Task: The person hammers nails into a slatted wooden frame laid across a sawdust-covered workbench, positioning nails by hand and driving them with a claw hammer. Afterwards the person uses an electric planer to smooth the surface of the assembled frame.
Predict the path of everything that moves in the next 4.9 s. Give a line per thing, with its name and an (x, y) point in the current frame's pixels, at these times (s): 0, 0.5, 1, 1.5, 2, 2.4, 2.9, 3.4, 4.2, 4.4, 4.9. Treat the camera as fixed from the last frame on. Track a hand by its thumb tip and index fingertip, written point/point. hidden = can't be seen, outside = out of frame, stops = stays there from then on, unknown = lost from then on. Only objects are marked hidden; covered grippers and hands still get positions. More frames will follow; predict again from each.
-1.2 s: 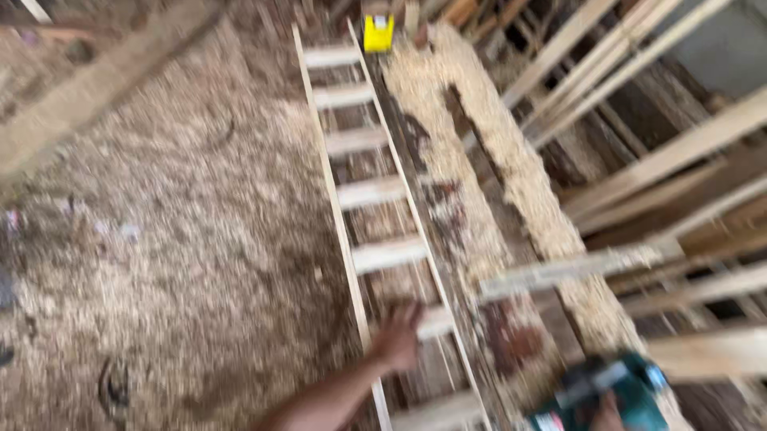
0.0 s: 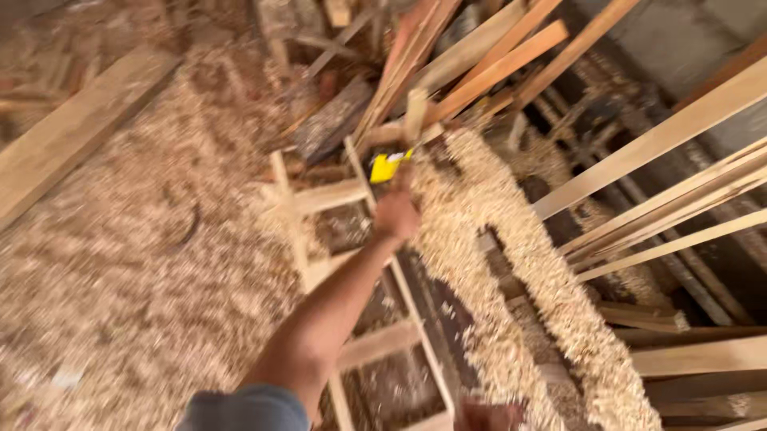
yellow cardboard box of nails: (389, 164) (453, 219) outside hidden hidden outside outside hidden hidden hidden hidden
left hand: (422, 196)/(407, 187) (434, 231)/(436, 228) outside unknown
right hand: (460, 384)/(469, 375) outside outside unknown

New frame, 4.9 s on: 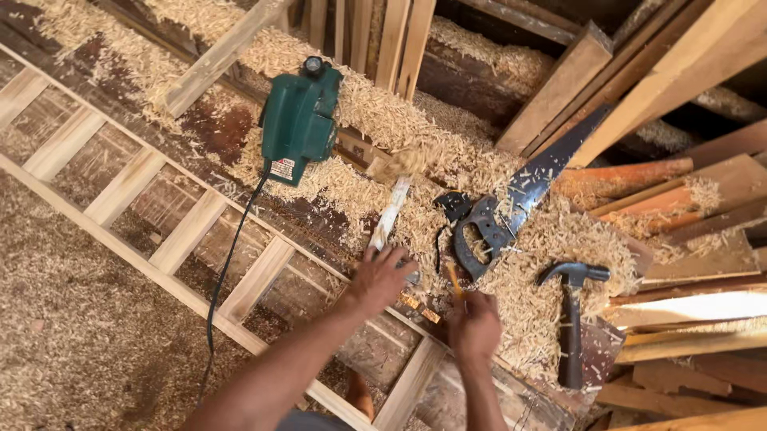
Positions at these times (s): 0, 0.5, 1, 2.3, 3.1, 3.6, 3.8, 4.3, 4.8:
green electric planer: (300, 120) (300, 120) (324, 115) (487, 356) outside (454, 413) (414, 379) (310, 301) (247, 253)
slatted wooden frame: (188, 231) (188, 231) (188, 231) (162, 240) (209, 286) (212, 286) (209, 283) (206, 276) (178, 280)
left hand: (391, 279)/(412, 263) (353, 272)/(350, 247) (210, 255)/(195, 239) (306, 345)/(304, 348) (264, 363)/(277, 364) (267, 365)/(277, 364) (269, 364)/(276, 361) (270, 362)/(275, 366) (274, 382)/(253, 382)
right hand: (458, 295)/(461, 295) (421, 282)/(431, 270) (309, 116)/(326, 102) (500, 362)/(499, 337) outside (495, 406)/(477, 416) (440, 354)/(427, 371) (322, 263)/(323, 291) (248, 211)/(260, 241)

